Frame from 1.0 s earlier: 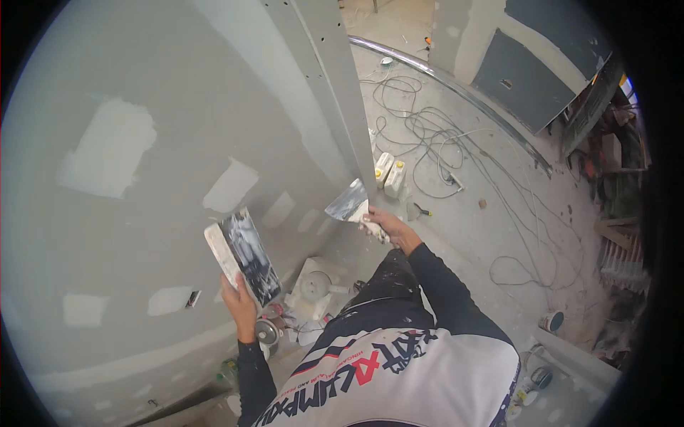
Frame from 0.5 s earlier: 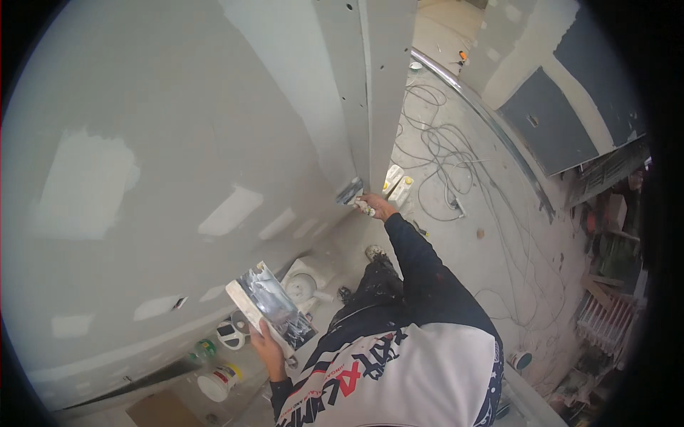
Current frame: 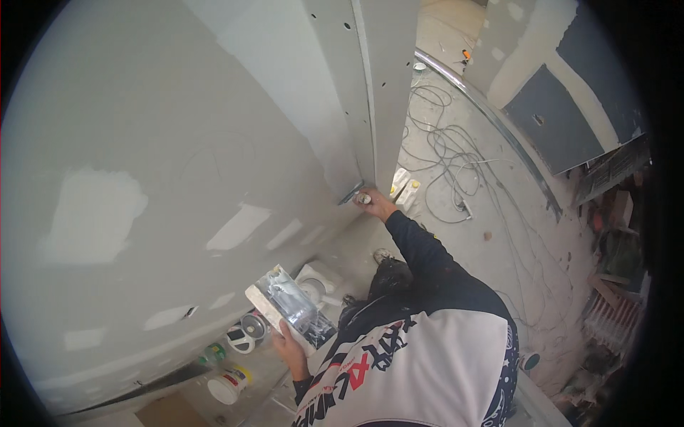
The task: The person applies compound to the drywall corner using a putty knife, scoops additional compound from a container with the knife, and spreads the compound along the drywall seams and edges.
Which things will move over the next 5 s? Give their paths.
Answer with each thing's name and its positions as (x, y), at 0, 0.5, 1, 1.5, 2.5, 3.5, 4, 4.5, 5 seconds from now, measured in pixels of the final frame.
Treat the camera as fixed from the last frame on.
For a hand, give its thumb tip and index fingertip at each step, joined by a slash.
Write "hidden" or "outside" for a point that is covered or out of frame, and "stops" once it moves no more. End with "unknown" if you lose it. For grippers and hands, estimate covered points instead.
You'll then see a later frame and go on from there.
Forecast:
metal putty knife: (356, 195) (359, 164) (373, 121) (367, 217) (354, 194) (371, 76) outside (316, 366) (403, 308)
rectangular steel plastering trowel: (291, 310) (286, 308) (286, 302) (287, 306) (295, 318) (291, 303) (289, 301) (304, 326) (333, 371)
left hand: (281, 323)/(280, 316) (275, 321)/(273, 312) (271, 318)/(270, 307) (275, 320)/(274, 310) (283, 330)/(285, 324) (277, 318)/(279, 307) (272, 318)/(277, 306) (286, 338)/(300, 321) (318, 384)/(333, 373)
right hand: (359, 198)/(359, 194) (365, 150)/(365, 153) (384, 104)/(380, 111) (373, 214)/(366, 210) (350, 205)/(360, 191) (380, 47)/(363, 47) unknown

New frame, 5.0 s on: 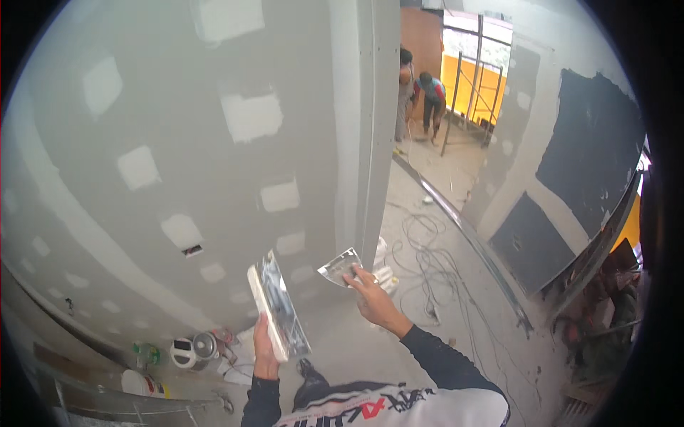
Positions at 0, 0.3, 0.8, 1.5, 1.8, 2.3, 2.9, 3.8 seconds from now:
metal putty knife: (348, 273) (365, 151) outside outside (339, 68) (348, 157) (348, 204) (331, 195)
rectangular steel plastering trowel: (279, 306) (288, 322) (276, 264) (267, 247) (268, 250) (264, 257) (255, 258) (243, 204)
left hand: (262, 311)/(277, 312) (271, 329)/(285, 325) (257, 269)/(269, 265) (247, 247)/(259, 247) (250, 245)/(259, 251) (244, 251)/(253, 257) (237, 253)/(245, 260) (226, 202)/(243, 209)
right hand: (363, 298)/(344, 276) (378, 186)/(363, 155) outside (358, 5)/outside (352, 90)/(337, 59) (353, 177)/(346, 150) (355, 221)/(348, 199) (335, 215)/(333, 200)

